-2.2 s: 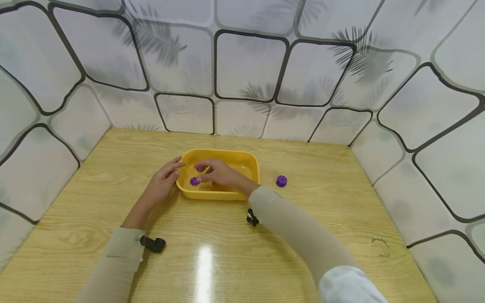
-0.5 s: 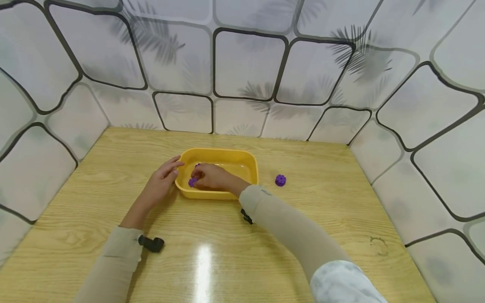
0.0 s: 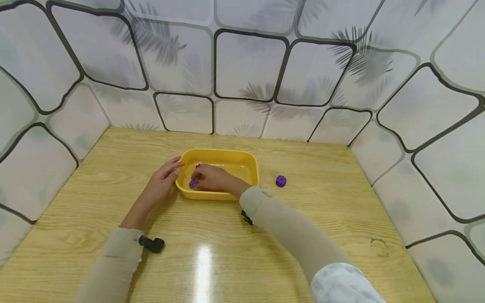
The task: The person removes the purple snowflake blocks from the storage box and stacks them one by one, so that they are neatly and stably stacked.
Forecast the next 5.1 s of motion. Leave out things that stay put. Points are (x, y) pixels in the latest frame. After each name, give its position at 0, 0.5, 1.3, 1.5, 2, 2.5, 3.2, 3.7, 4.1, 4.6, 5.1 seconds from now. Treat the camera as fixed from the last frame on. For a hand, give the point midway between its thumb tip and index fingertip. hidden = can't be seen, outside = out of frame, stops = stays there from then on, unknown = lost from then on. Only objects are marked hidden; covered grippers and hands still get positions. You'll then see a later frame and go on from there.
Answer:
purple snowflake block: (193, 184) (194, 181) (212, 171) (224, 169) (265, 165) (281, 174) (281, 179) stops
right hand: (193, 184) (193, 182) (210, 173) (223, 171) (263, 168) (280, 175) (280, 179) (284, 169) (271, 158) (236, 157) (210, 165)

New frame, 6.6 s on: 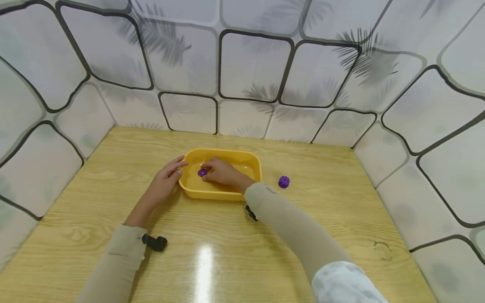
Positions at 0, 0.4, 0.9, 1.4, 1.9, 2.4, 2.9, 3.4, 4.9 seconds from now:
purple snowflake block: (202, 173) (202, 174) (202, 174) (202, 176) (202, 173) (209, 170) (226, 165) (253, 170) (285, 179)
right hand: (201, 174) (202, 176) (201, 176) (200, 177) (200, 174) (207, 172) (224, 167) (251, 173) (285, 178)

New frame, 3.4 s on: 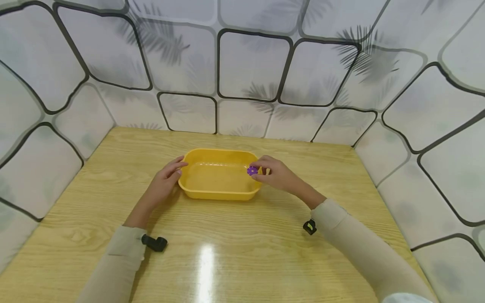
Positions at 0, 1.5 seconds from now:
purple snowflake block: (252, 170) (285, 178)
right hand: (251, 172) (284, 178)

